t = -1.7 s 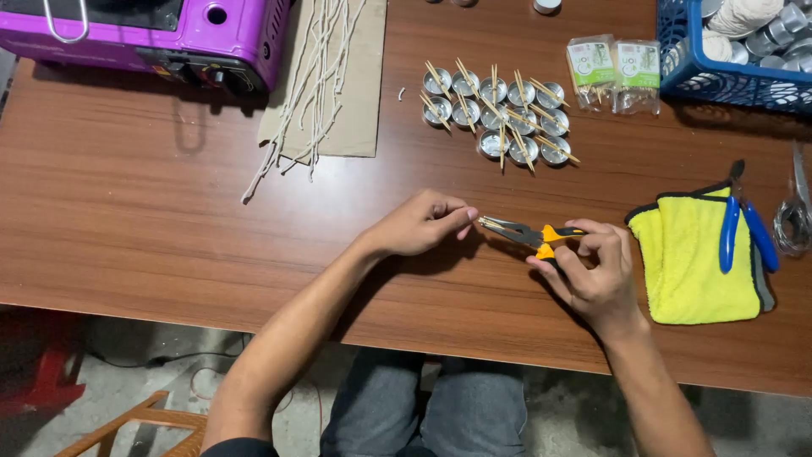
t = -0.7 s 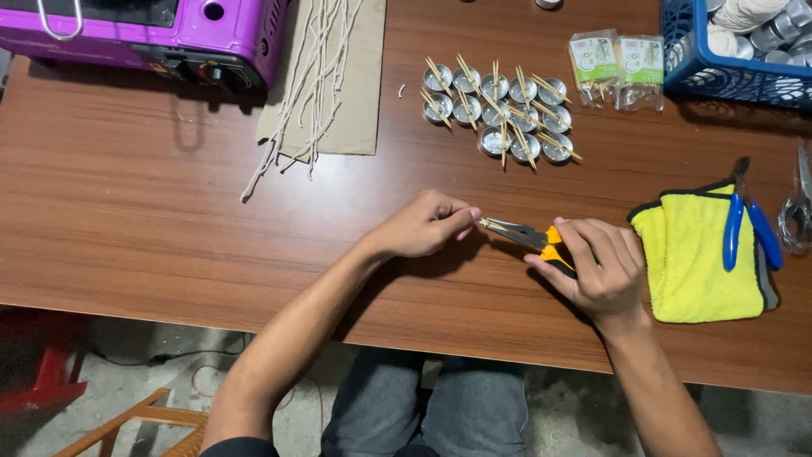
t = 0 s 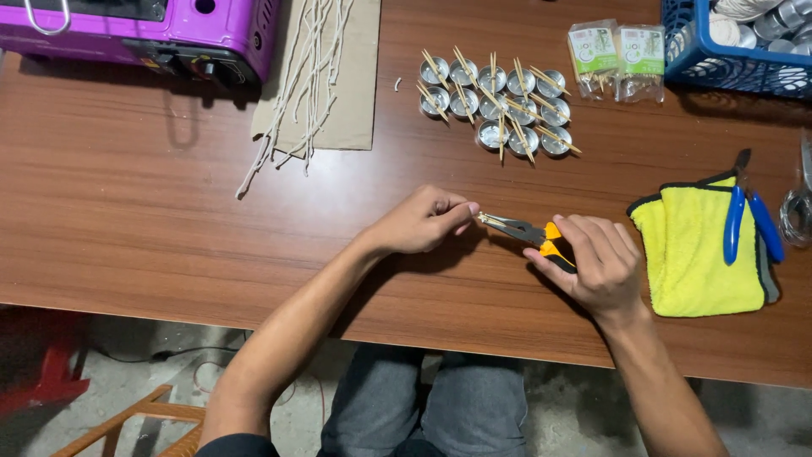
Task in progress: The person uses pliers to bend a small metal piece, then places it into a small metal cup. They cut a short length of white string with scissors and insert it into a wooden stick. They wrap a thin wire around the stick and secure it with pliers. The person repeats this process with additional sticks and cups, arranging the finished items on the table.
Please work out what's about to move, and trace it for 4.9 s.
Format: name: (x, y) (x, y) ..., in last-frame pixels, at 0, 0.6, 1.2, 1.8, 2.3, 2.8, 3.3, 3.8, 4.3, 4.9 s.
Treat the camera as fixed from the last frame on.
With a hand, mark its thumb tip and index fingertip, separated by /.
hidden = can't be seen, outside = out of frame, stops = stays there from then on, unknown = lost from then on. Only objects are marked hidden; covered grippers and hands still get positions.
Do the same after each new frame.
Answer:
yellow and black needle-nose pliers: (538, 236) (539, 235) (536, 227) (541, 207) (497, 219) (497, 225) stops
pair of wooden sticks with wick: (490, 220) (494, 218) (487, 213) (478, 174) (466, 163) (468, 168) (476, 172) (478, 175) (482, 180) (473, 172)
left hand: (476, 202)/(456, 232) (482, 205)/(475, 233) (474, 199)/(463, 227) (459, 173)/(468, 202) (449, 167)/(462, 196) (462, 168)/(475, 200) (470, 171)/(476, 210) (474, 174)/(478, 210) (477, 180)/(476, 209) (463, 170)/(473, 202)
right hand: (528, 250)/(558, 219) (530, 250)/(556, 220) (524, 243)/(554, 244) (551, 225)/(539, 248) (516, 237)/(498, 257) (518, 240)/(498, 263) (519, 241)/(501, 260) (515, 238)/(505, 262) (512, 239)/(497, 254) (525, 241)/(523, 257)

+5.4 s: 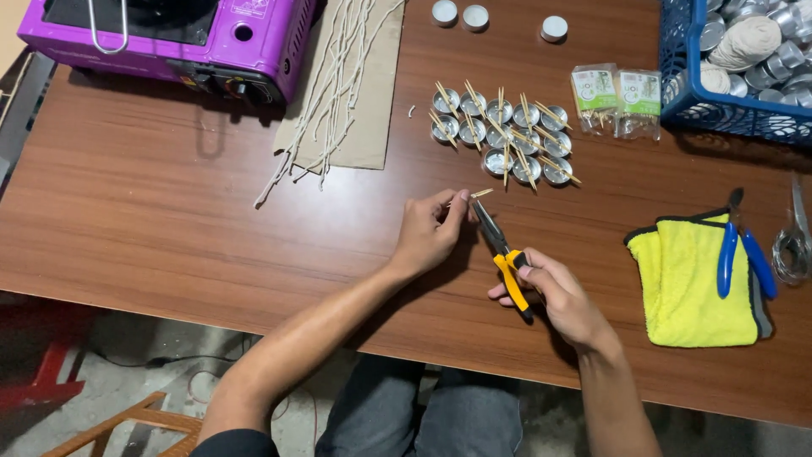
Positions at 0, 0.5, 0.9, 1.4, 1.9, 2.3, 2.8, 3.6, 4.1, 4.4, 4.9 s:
yellow and black needle-nose pliers: (504, 253) (503, 252) (506, 251) (538, 197) (533, 191) (539, 190) (537, 199) (573, 195) (543, 236) (539, 238) (536, 240)
pair of wooden sticks with wick: (478, 194) (480, 195) (480, 195) (497, 215) (501, 221) (498, 226) (502, 243) (491, 217) (489, 226) stops
left hand: (472, 193)/(475, 220) (477, 197)/(479, 219) (474, 194)/(478, 220) (488, 211)/(483, 239) (493, 220)/(484, 245) (492, 223)/(482, 245) (489, 245)/(484, 253) (479, 211)/(467, 232) (475, 214)/(470, 233) (476, 216)/(467, 238) (476, 217)/(462, 242)
right hand: (519, 267)/(508, 284) (518, 264)/(509, 282) (521, 264)/(516, 283) (503, 227)/(520, 213) (495, 222)/(510, 209) (497, 226)/(533, 227) (504, 243)/(544, 234) (571, 208)/(561, 230) (541, 255)/(566, 253) (537, 258)/(563, 257) (538, 260)/(560, 260)

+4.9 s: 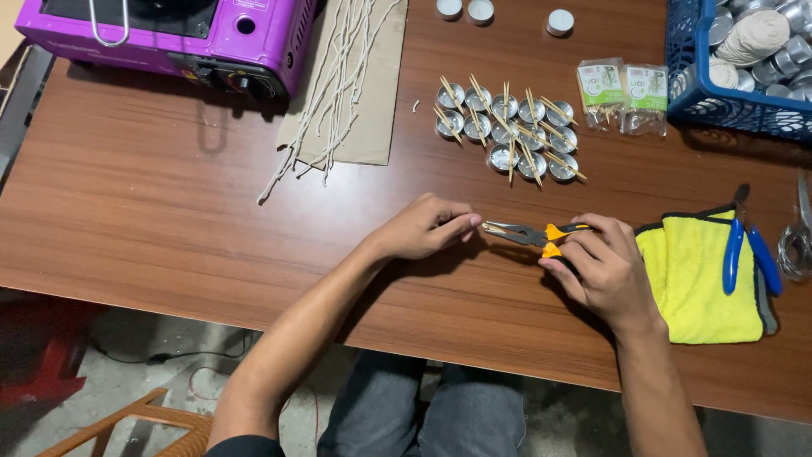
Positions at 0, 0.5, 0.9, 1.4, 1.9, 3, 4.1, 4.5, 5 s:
yellow and black needle-nose pliers: (540, 239) (539, 240) (542, 242) (544, 244) (543, 244) (614, 199) (664, 197) stops
right hand: (542, 259)/(564, 259) (548, 259)/(576, 263) (538, 260)/(555, 225) (537, 260)/(558, 228) (545, 257)/(556, 237) (603, 211)/(627, 229) (495, 230)/(492, 225) (492, 227)/(492, 220) (500, 226)/(496, 223)

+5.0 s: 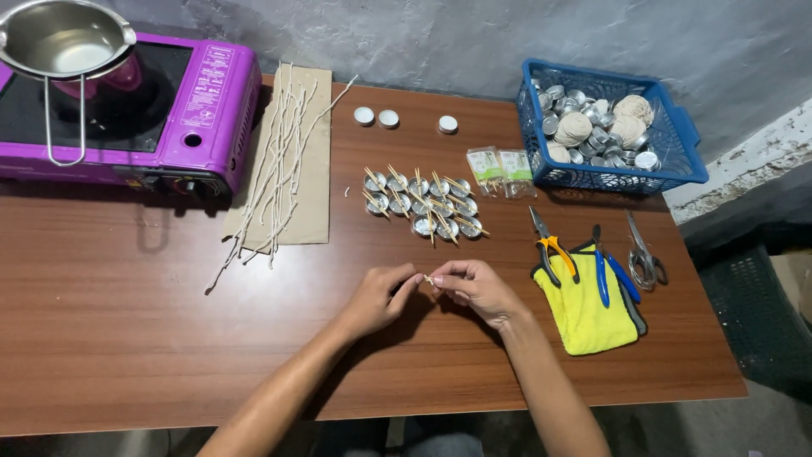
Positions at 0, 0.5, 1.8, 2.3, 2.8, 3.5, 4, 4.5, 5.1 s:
pair of wooden sticks with wick: (429, 279) (427, 273) (399, 248) (390, 238) (405, 254) (430, 285) (442, 268) stops
small metal cup: hidden hidden hidden (608, 163) (437, 272) stops
left hand: (419, 278)/(412, 293) (411, 271)/(404, 290) (379, 248)/(377, 272) (371, 238)/(363, 265) (385, 250)/(381, 277) (417, 278)/(408, 299) (403, 261)/(400, 283) (403, 260)/(400, 282) (391, 247)/(392, 270)
right hand: (434, 281)/(430, 280) (439, 272)/(431, 255) (608, 160)/(623, 171) (603, 163)/(605, 156) (437, 288)/(431, 286) (445, 290)/(443, 283) (459, 280)/(457, 272) (457, 282)/(458, 267) (434, 287)/(451, 264)

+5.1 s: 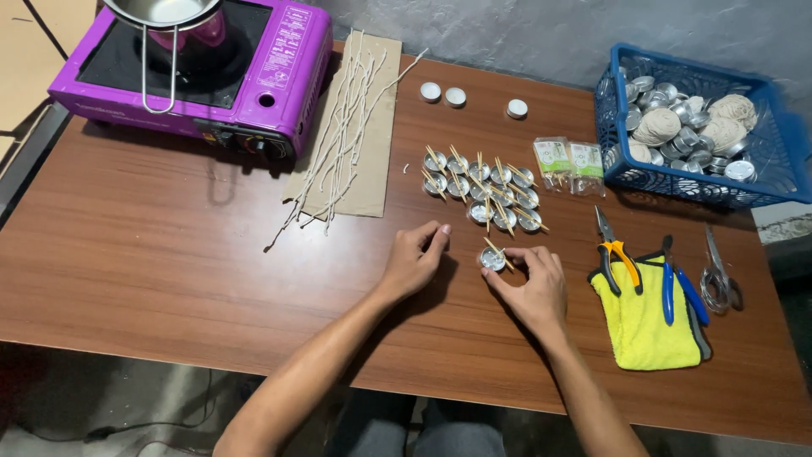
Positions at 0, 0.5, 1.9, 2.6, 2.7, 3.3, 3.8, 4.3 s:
pair of wooden sticks with wick: (499, 253) (466, 238) (464, 211) stops
small metal cup: (492, 259) (459, 243) (455, 213) stops
left hand: (448, 228)/(446, 252) (390, 190)/(400, 214) (419, 206)/(414, 221) (436, 232)/(439, 223) (435, 232)/(440, 222) (432, 231)/(442, 218) (402, 219)/(411, 213) (400, 226)/(406, 222)
right hand: (485, 274)/(506, 254) (450, 253)/(474, 244) (466, 228)/(479, 223) (472, 225)/(477, 226) (472, 225)/(477, 226) (471, 228)/(480, 224) (483, 221)/(492, 223) (472, 224)/(477, 228)

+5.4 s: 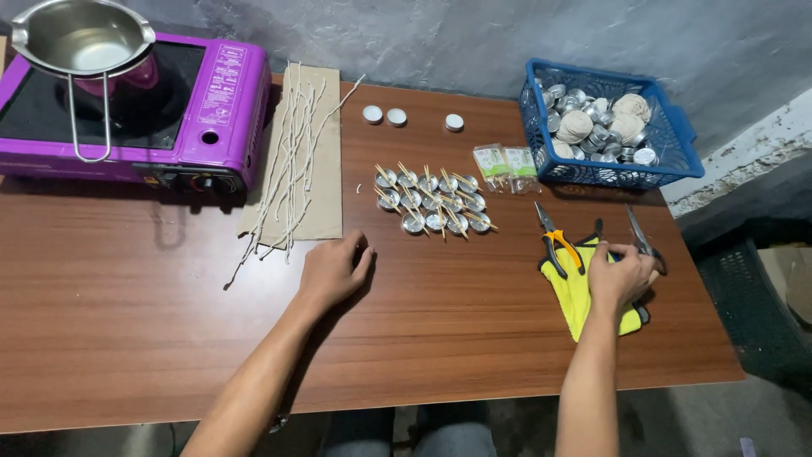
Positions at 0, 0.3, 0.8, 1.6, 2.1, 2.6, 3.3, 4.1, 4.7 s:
black-handled scissors: (642, 241) (642, 241) (642, 241) (645, 248) (650, 249) (683, 256) (517, 294) (442, 318) (436, 309)
short white string: (289, 231) (289, 231) (289, 231) (301, 214) (308, 202) (338, 223) (389, 239) (403, 256) (421, 277)
left hand: (368, 252)/(361, 252) (369, 256)/(363, 256) (367, 249)/(360, 252) (299, 221)/(290, 221) (301, 217)/(299, 216) (335, 230)/(337, 225) (386, 242)/(384, 246) (402, 263)/(407, 264) (418, 282)/(421, 283)
right hand: (606, 245)/(614, 251) (600, 248)/(604, 251) (667, 263)/(677, 259) (651, 263)/(658, 265) (666, 263)/(669, 270) (685, 273)/(701, 276) (509, 325)/(494, 315) (445, 337)/(436, 351) (435, 329)/(433, 345)

